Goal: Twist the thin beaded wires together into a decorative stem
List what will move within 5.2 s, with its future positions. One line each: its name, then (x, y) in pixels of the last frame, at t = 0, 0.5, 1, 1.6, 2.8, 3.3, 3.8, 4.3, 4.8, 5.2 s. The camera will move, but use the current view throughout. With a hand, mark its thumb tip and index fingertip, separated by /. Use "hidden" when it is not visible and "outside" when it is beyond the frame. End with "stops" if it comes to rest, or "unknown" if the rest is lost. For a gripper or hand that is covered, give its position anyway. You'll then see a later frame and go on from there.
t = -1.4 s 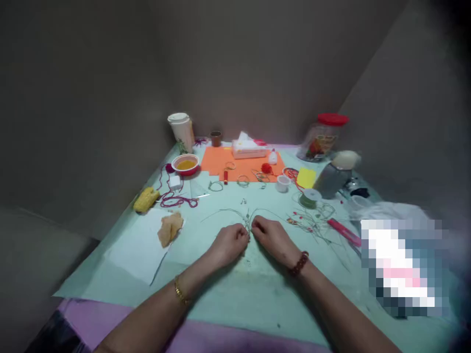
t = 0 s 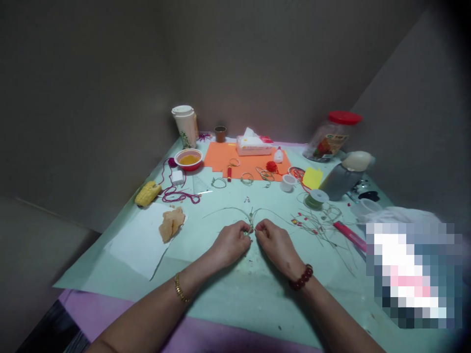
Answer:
left hand: (247, 240)/(252, 235) (246, 236)/(253, 235) (245, 236)/(253, 234) (249, 232)/(250, 238) (247, 230)/(248, 235) (243, 234)/(252, 231) (254, 235)/(252, 241) (258, 255)/(258, 260) (248, 222)/(249, 226) (247, 214)/(247, 219)
right hand: (261, 231)/(256, 233) (260, 225)/(255, 228) (264, 227)/(261, 230) (258, 221)/(256, 227) (254, 226)/(255, 232) (255, 221)/(253, 226) (265, 237)/(262, 241) (263, 223)/(263, 231) (259, 226)/(258, 232) (241, 243)/(248, 244)

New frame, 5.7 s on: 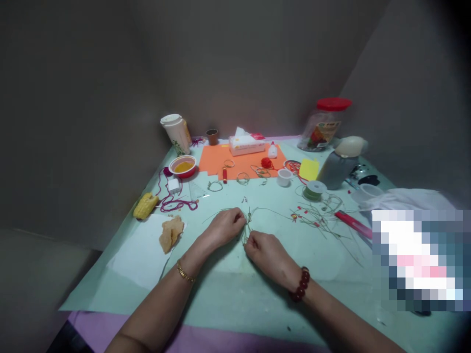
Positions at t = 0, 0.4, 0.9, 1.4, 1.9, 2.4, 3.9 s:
right hand: (253, 244)/(253, 252) (248, 243)/(252, 250) (245, 233)/(244, 241) (245, 238)/(245, 243) (247, 243)/(247, 248) (255, 234)/(259, 239) (253, 251)/(253, 262)

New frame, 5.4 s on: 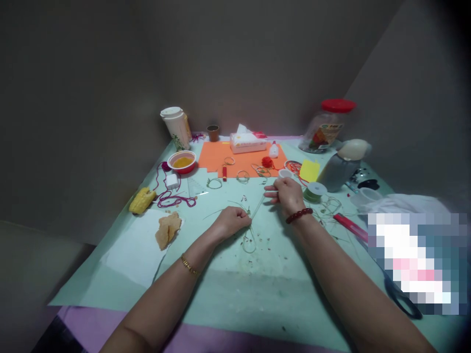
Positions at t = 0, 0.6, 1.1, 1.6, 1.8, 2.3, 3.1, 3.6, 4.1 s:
right hand: (275, 183)/(275, 184) (255, 190)/(259, 197) (246, 208)/(246, 209) (248, 157)/(247, 156) (248, 153)/(246, 151) (234, 155)/(234, 157) (258, 221)/(255, 224) stops

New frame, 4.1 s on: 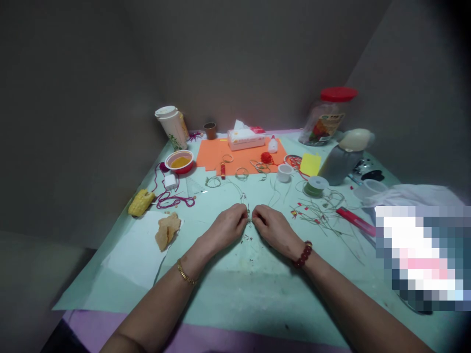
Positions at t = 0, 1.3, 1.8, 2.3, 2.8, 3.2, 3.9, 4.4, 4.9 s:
left hand: (246, 218)/(246, 221) (245, 220)/(246, 224) (246, 220)/(248, 225) (248, 230)/(246, 238) (246, 236)/(242, 243) (233, 224)/(232, 231) (253, 206)/(250, 222) (255, 217)/(247, 223) (252, 218)/(248, 226)
right hand: (256, 216)/(255, 223) (256, 220)/(252, 225) (254, 219)/(253, 224) (268, 223)/(262, 225) (244, 227)/(251, 231) (247, 229)/(254, 232) (249, 244)/(252, 253) (253, 257)/(253, 268) (251, 262)/(249, 272)

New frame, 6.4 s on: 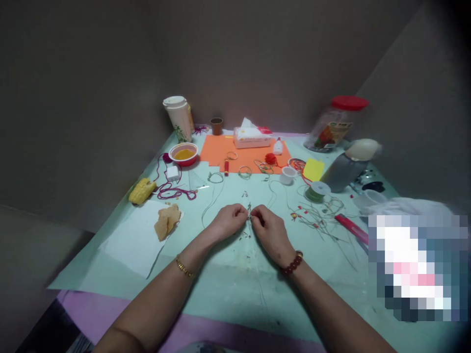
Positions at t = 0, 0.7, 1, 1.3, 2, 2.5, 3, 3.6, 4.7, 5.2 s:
right hand: (257, 218)/(252, 220) (255, 220)/(252, 224) (256, 218)/(252, 223) (254, 218)/(251, 222) (254, 219)/(251, 222) (255, 218)/(252, 221) (254, 218)/(251, 221) (259, 217)/(254, 219) (249, 228)/(255, 230) (249, 229)/(256, 233)

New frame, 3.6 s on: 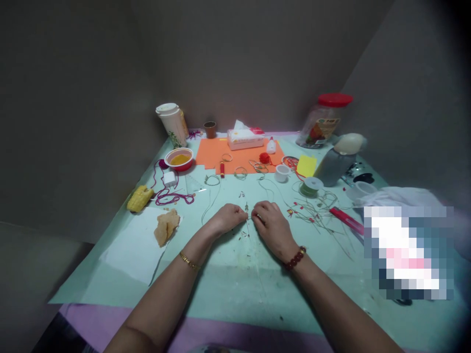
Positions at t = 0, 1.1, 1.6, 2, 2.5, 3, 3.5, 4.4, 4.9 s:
right hand: (256, 215)/(252, 218) (248, 227)/(254, 229) (248, 228)/(255, 232) (258, 234)/(259, 240) (263, 244)/(262, 249) (258, 256)/(248, 261) (281, 352)/outside (254, 228)/(255, 231) (241, 240)/(246, 244)

